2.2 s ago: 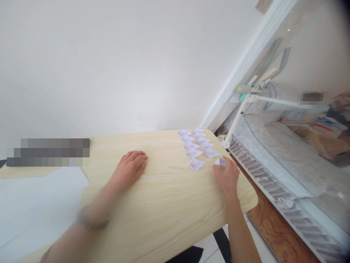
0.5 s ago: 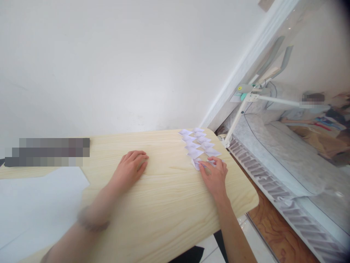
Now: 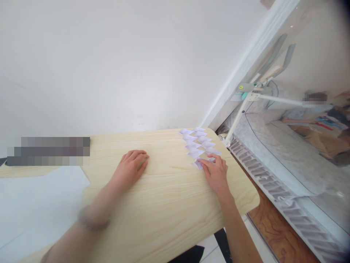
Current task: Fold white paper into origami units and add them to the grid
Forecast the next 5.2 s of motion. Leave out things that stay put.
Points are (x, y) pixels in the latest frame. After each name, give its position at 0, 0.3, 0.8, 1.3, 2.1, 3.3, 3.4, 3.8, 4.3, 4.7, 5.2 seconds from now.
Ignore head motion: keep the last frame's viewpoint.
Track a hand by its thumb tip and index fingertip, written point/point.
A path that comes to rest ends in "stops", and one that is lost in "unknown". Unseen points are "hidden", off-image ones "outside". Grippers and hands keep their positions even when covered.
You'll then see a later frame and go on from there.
white paper sheet: (63, 179) (63, 179) (63, 179) (63, 179) (56, 184) (98, 180) (109, 172) (129, 161) (131, 158) stops
right hand: (204, 165)/(199, 161) (206, 164)/(200, 159) (165, 171)/(157, 167) (135, 163)/(133, 154) (136, 164)/(134, 157) (138, 160)/(134, 154) (141, 157)/(134, 156) (139, 157)/(141, 159) (140, 154)/(138, 153) (145, 149)/(141, 148) (143, 151)/(140, 151)

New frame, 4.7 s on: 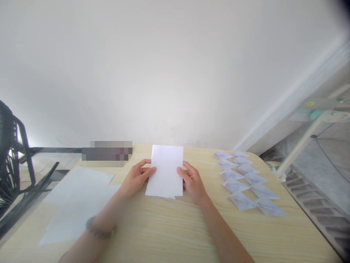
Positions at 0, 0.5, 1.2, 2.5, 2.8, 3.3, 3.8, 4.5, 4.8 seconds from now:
white paper sheet: (165, 172) (165, 173) (164, 179) (163, 177) (165, 176) (167, 171) (166, 174) (164, 174) (163, 175)
left hand: (157, 167)/(158, 165) (159, 168)/(159, 166) (142, 155)/(159, 161) (155, 165)/(160, 168) (143, 158)/(158, 162) (158, 170)/(161, 165) stops
right hand: (178, 168)/(174, 165) (177, 171)/(173, 168) (179, 171)/(171, 169) (182, 167)/(174, 164) (176, 170)/(176, 169) (177, 170)/(173, 167) (173, 173)/(171, 178) (175, 172)/(170, 166) (175, 172)/(169, 168)

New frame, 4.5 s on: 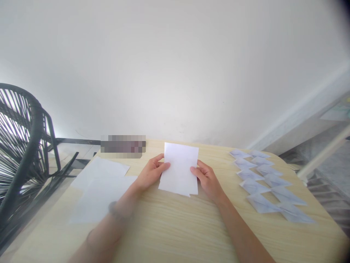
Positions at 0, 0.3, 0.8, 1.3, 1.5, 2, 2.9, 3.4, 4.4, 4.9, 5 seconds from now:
white paper sheet: (179, 169) (179, 170) (180, 174) (179, 173) (179, 174) (178, 174) (178, 176) (178, 176) (179, 176) (179, 183) (179, 185)
left hand: (171, 163)/(174, 156) (173, 164)/(176, 158) (162, 156)/(174, 160) (173, 164)/(174, 161) (173, 165)/(174, 162) (174, 165)/(175, 163) (173, 163)/(174, 163) (173, 162)/(174, 164) (173, 164)/(174, 166) (175, 168)/(175, 171) (176, 170)/(176, 173)
right hand: (192, 168)/(185, 162) (192, 168)/(185, 163) (194, 169)/(185, 166) (191, 168)/(187, 159) (191, 167)/(187, 163) (187, 168)/(186, 165) (188, 168)/(186, 164) (188, 169)/(185, 163) (188, 169)/(185, 165) (186, 170)/(184, 169) (185, 170)/(183, 172)

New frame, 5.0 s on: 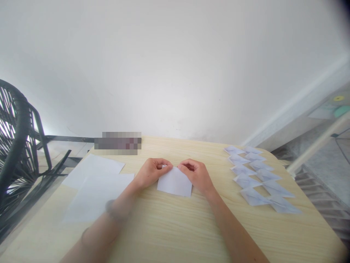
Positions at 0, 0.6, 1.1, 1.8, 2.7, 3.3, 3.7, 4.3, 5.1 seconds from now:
white paper sheet: (175, 181) (175, 188) (170, 184) (167, 170) (173, 178) (174, 180) (180, 177) (178, 179) (176, 173)
left hand: (172, 167)/(172, 170) (174, 171)/(174, 174) (171, 165)/(170, 169) (165, 158)/(165, 161) (173, 168)/(174, 163) (174, 168)/(173, 170) (172, 166)/(171, 169) (173, 167)/(173, 169) (170, 163)/(170, 163)
right hand: (181, 167)/(179, 168) (179, 172)/(178, 176) (185, 174)/(186, 178) (190, 171)/(192, 176) (183, 169)/(181, 169) (182, 169)/(179, 171) (188, 163)/(185, 166) (184, 167)/(182, 168) (187, 163)/(185, 166)

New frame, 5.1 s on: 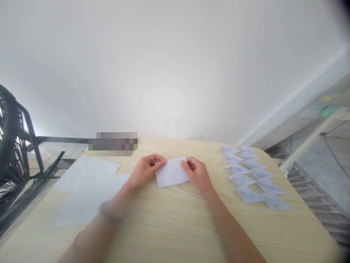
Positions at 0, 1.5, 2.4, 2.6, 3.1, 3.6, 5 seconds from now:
white paper sheet: (172, 172) (170, 178) (177, 175) (179, 174) (169, 184) (175, 178) (170, 174)
left hand: (166, 162)/(166, 163) (169, 167)/(169, 170) (167, 166)/(166, 168) (166, 163)/(165, 165) (169, 169)/(168, 170) (168, 169)/(165, 171) (165, 163)/(165, 165)
right hand: (183, 163)/(181, 166) (178, 168)/(176, 169) (185, 162)/(182, 164) (188, 161)/(185, 163) (177, 170)/(173, 171) (182, 166)/(179, 167) (184, 164)/(181, 163)

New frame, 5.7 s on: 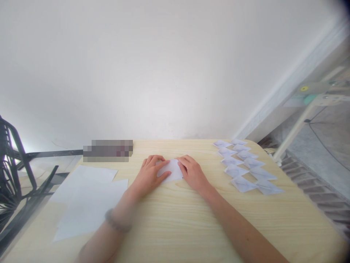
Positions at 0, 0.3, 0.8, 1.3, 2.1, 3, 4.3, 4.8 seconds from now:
white paper sheet: (171, 171) (172, 172) (171, 174) (171, 174) (171, 175) (172, 178) (169, 187) (171, 191)
left hand: (169, 172)/(172, 163) (167, 170)/(172, 163) (168, 171)/(171, 163) (167, 170)/(172, 162) (168, 170)/(173, 163) (169, 170)/(171, 166) (171, 170)/(171, 176) (173, 176)/(174, 178)
right hand: (181, 164)/(174, 161) (183, 168)/(175, 161) (184, 171)/(174, 164) (183, 174)/(172, 168) (184, 174)/(173, 169) (187, 177)/(179, 175) (186, 176)/(188, 182) (180, 177)/(180, 181)

